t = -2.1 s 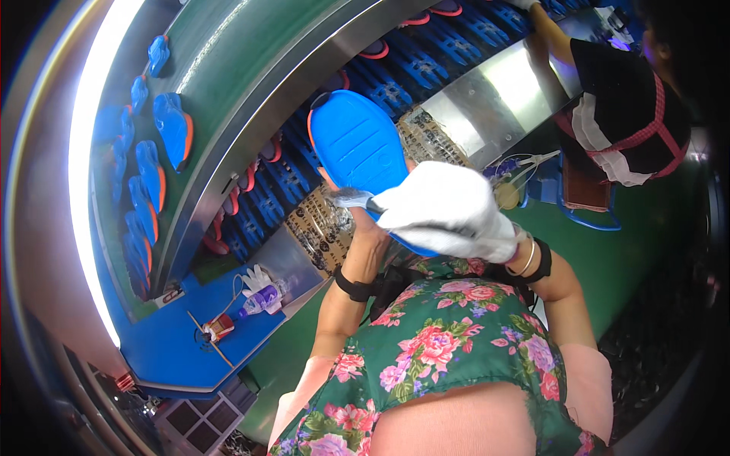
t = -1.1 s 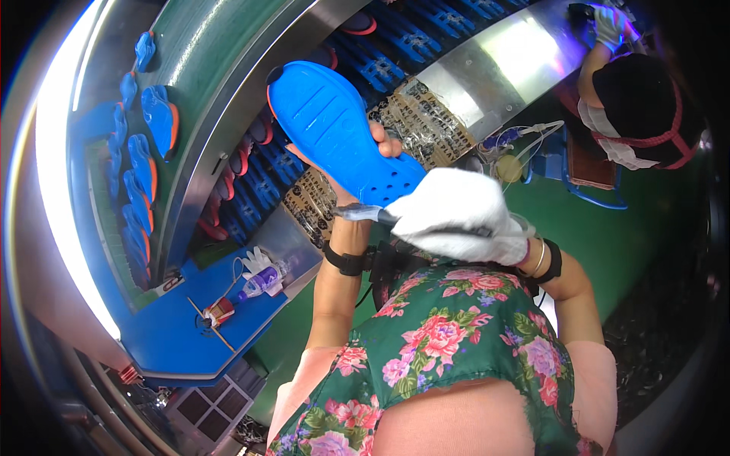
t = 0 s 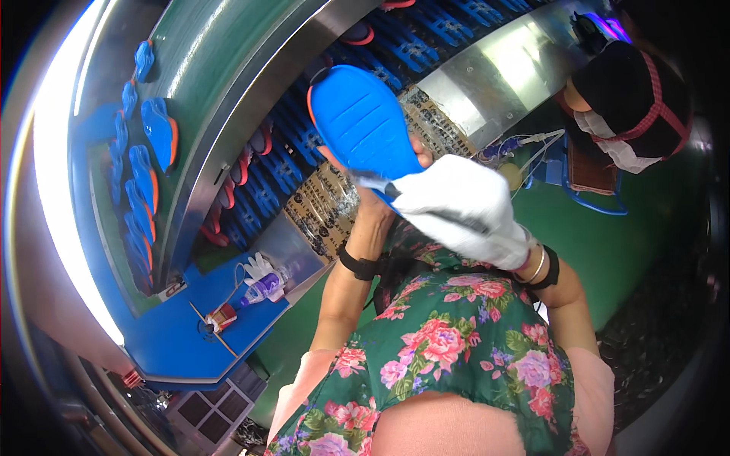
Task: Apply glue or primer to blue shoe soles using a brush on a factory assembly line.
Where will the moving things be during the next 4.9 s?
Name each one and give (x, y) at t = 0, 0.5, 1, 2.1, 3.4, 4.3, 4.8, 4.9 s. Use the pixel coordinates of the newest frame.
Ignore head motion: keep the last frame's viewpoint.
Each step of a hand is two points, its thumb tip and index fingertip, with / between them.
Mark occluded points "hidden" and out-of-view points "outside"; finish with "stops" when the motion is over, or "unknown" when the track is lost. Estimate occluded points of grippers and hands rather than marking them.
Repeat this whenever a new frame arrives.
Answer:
blue shoe sole with orange edge: (368, 142) (353, 132) (351, 126) (412, 131) (393, 146) (402, 146) (382, 130) (377, 128)
glue brush with black handle and feed tube: (405, 198) (425, 175) (422, 209) (448, 192) (473, 172) (413, 142) (416, 152) (414, 166)
left hand: (313, 153)/(409, 140) (296, 144)/(379, 106) (289, 139)/(362, 98) (382, 77)/(431, 103) (353, 164)/(408, 141) (375, 167)/(413, 139) (363, 145)/(405, 115) (354, 146)/(399, 112)
right hand: (420, 206)/(412, 195) (434, 193)/(429, 177) (432, 222)/(426, 210) (450, 210)/(443, 201) (460, 185)/(459, 168) (431, 162)/(420, 144) (421, 177)/(411, 164) (426, 185)/(418, 168)

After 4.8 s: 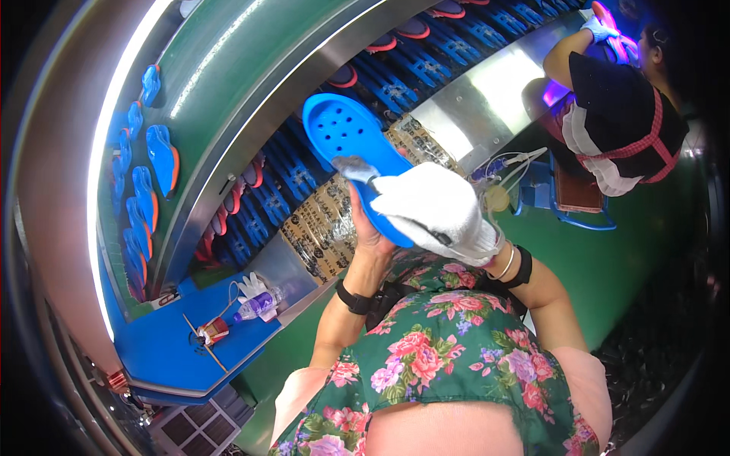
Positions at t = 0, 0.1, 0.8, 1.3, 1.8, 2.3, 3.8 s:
blue shoe sole with orange edge: (365, 166) (360, 164) (341, 146) (343, 138) (360, 129) (386, 132) (376, 147)
glue brush with black handle and feed tube: (390, 190) (387, 204) (400, 194) (398, 225) (405, 199) (409, 207) (431, 175)
left hand: (346, 181)/(388, 152) (337, 182)/(382, 149) (311, 163)/(364, 124) (306, 159)/(370, 125) (315, 147)/(383, 127) (335, 140)/(398, 132) (333, 166)/(393, 143)
right hand: (394, 213)/(384, 201) (399, 221)/(390, 205) (407, 208)/(398, 196) (406, 230)/(398, 223) (412, 214)/(407, 206) (422, 228)/(407, 220) (443, 181)/(436, 168)

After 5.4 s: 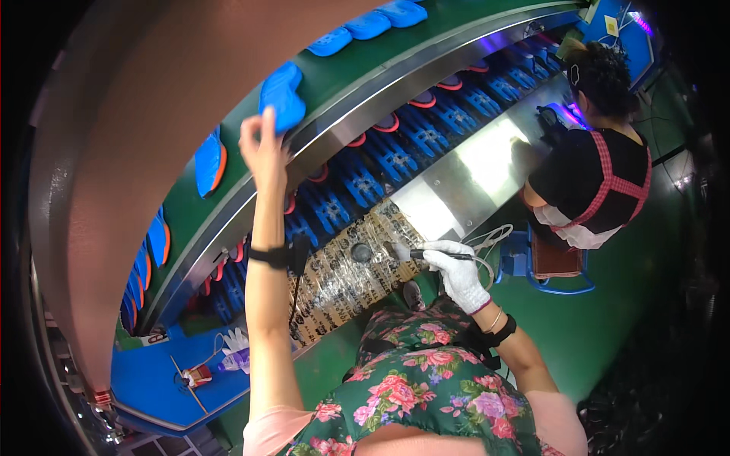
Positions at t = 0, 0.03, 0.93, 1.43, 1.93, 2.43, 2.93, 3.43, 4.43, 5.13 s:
blue shoe sole with orange edge: (282, 98) (280, 107) (355, 246) (364, 246) (351, 244) (342, 251) (326, 246) (327, 242) (365, 242) (380, 252)
glue brush with black handle and feed tube: (425, 253) (426, 254) (369, 229) (362, 234) (364, 241) (368, 288) (375, 287) (385, 305) (395, 296) (415, 260)
left hand: (280, 111)/(279, 124) (275, 127)/(273, 138) (307, 242)/(348, 212) (319, 243)/(367, 216) (307, 243)/(350, 216) (296, 253)/(357, 229) (284, 255)/(349, 236) (282, 244)/(340, 224) (323, 212)/(379, 218) (343, 249)/(373, 234)
right hand: (429, 256)/(425, 247) (429, 257)/(425, 247) (370, 240)/(366, 227) (371, 248)/(361, 235) (378, 261)/(363, 248) (378, 296)/(370, 289) (382, 304)/(372, 296) (387, 313)/(381, 303) (402, 300)/(395, 293) (416, 268)/(413, 259)

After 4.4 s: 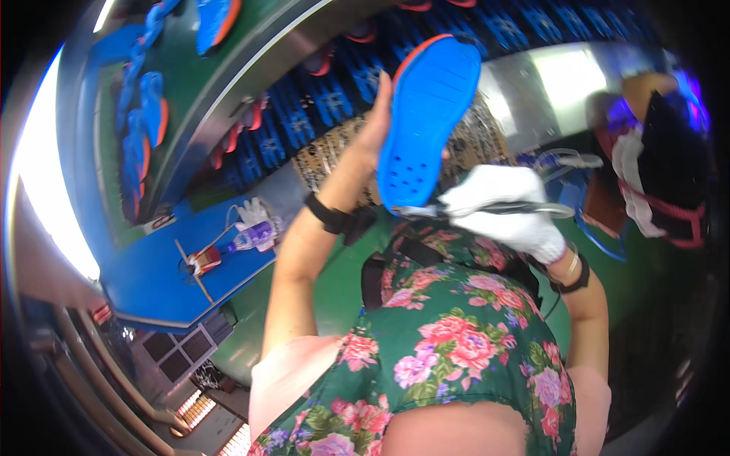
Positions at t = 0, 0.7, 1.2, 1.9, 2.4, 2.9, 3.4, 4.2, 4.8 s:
blue shoe sole with orange edge: (422, 120) (437, 139) (419, 124) (410, 121) (391, 100) (379, 101) (383, 103) (413, 97) (445, 103)
glue brush with black handle and feed tube: (454, 211) (492, 168) (468, 137) (443, 110) (417, 154) (439, 144) (425, 213) (447, 217) (445, 204)
left hand: (370, 70)/(447, 94) (391, 123)/(436, 112) (375, 134)/(436, 115) (377, 140)/(424, 120) (358, 121)/(418, 92) (338, 113)/(409, 87) (329, 117)/(421, 97) (352, 104)/(433, 90) (382, 104)/(449, 107)
right hand: (462, 218)/(455, 207) (490, 179)/(490, 167) (471, 160)/(470, 140) (437, 164)/(419, 138) (429, 176)/(422, 160) (444, 169)/(437, 151) (434, 226)/(423, 220) (451, 227)/(450, 219) (454, 231)/(446, 221)

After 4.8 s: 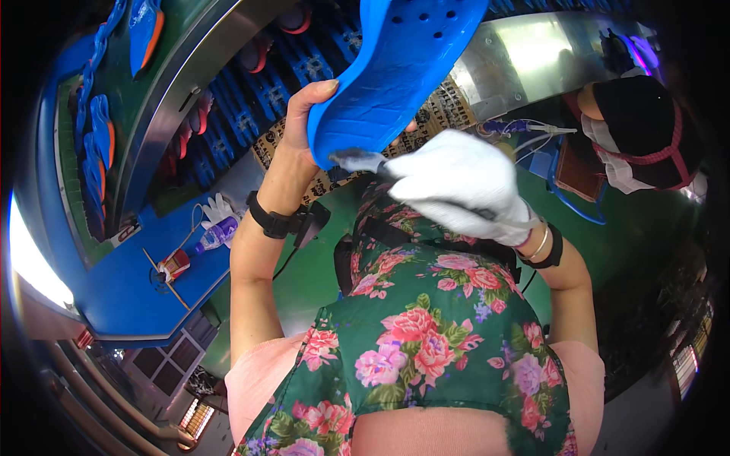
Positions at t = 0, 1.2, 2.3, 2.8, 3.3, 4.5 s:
blue shoe sole with orange edge: (390, 66) (319, 61) outside stops
blue shoe sole with orange edge: hidden hidden hidden outside (288, 29) (397, 108)
glue brush with black handle and feed tube: (399, 177) (463, 134) (449, 105) (460, 118) (473, 119) (415, 70)
left hand: (323, 77)/(399, 74) (248, 102)/(351, 57) unknown
right hand: (414, 205)/(402, 195) (475, 150)/(473, 137) (452, 109)/(450, 98) (461, 121)/(458, 107) (476, 127)/(469, 103) (428, 119)/(413, 80)

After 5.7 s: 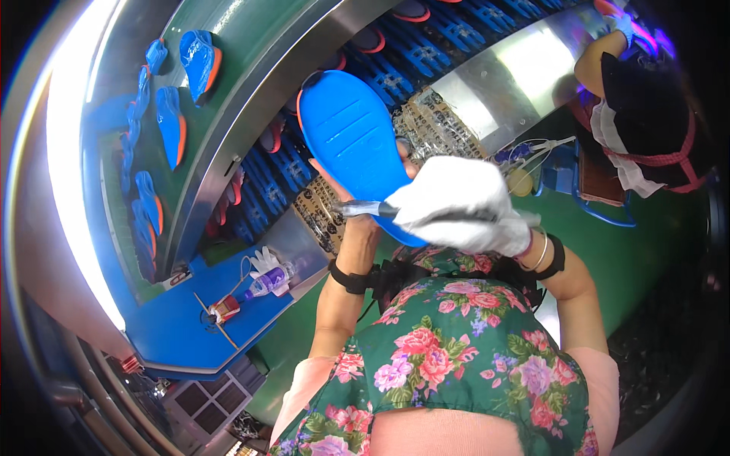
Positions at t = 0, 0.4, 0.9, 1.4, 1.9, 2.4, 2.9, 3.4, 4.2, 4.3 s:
blue shoe sole with orange edge: (363, 154) (343, 149) (341, 142) (361, 139) (392, 142) (401, 151) (393, 146) (397, 145) (377, 140) (373, 139)
glue brush with black handle and feed tube: (401, 211) (406, 212) (405, 213) (408, 238) (420, 216) (442, 150) (443, 163) (413, 107) (413, 151) (417, 137)
left hand: (306, 162)/(387, 134) (292, 166)/(371, 131) (287, 159)/(365, 129) (298, 130)/(382, 110) (339, 112)/(404, 120) (390, 147)/(401, 133) (338, 171)/(399, 139) (355, 168)/(409, 138) (344, 155)/(404, 118) (344, 151)/(397, 114)
right hand: (417, 229)/(405, 215) (414, 226)/(404, 216) (412, 235)/(395, 227) (424, 254)/(411, 244) (426, 227)/(417, 220) (447, 161)/(439, 145) (446, 177)/(444, 168) (426, 140)/(408, 114) (426, 172)/(417, 151) (427, 163)/(419, 146)

